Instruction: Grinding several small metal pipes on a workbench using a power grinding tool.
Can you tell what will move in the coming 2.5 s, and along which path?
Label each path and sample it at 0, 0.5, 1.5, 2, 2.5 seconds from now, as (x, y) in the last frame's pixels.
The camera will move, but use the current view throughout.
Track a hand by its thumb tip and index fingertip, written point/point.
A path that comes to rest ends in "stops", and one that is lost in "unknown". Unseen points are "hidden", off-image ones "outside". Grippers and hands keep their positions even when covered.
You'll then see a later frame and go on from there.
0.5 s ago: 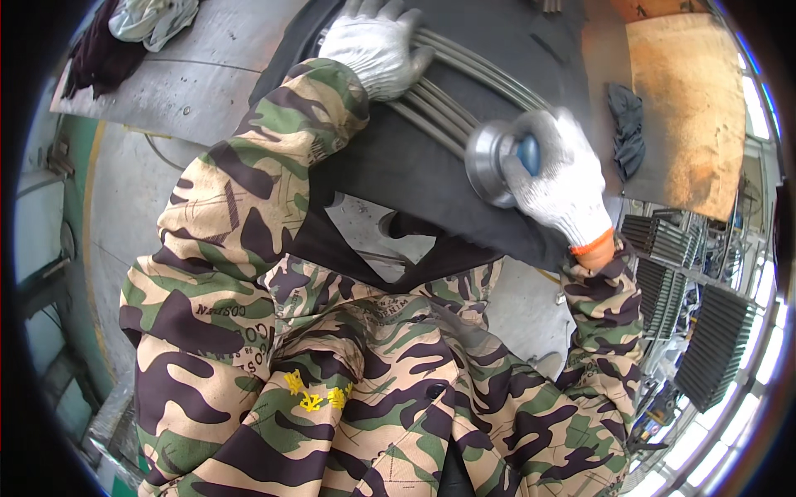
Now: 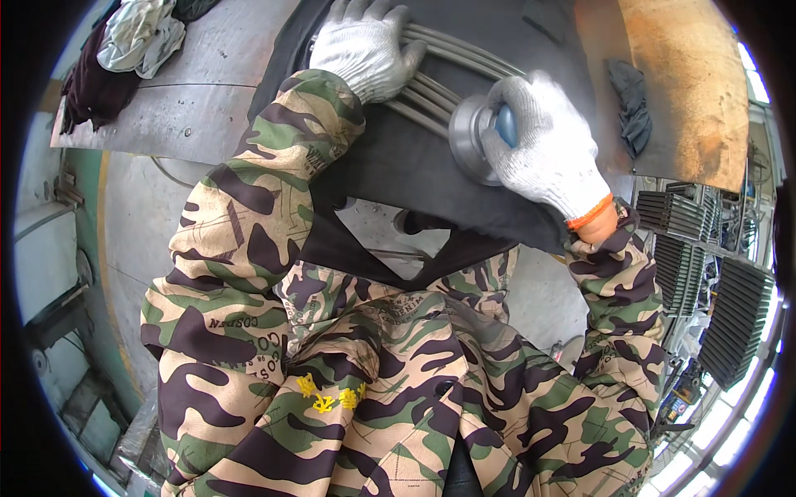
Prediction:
blue and silver power grinder: (485, 137) (488, 137) (503, 138) (526, 169) (519, 173)
left hand: (419, 40)/(407, 5) (421, 41)/(402, 8) (418, 38)/(399, 7) (409, 38)/(390, 5) (401, 48)/(396, 14)
right hand: (495, 120)/(503, 106) (500, 121)/(506, 107) (511, 119)/(519, 104) (538, 155)/(544, 143) (533, 166)/(538, 150)

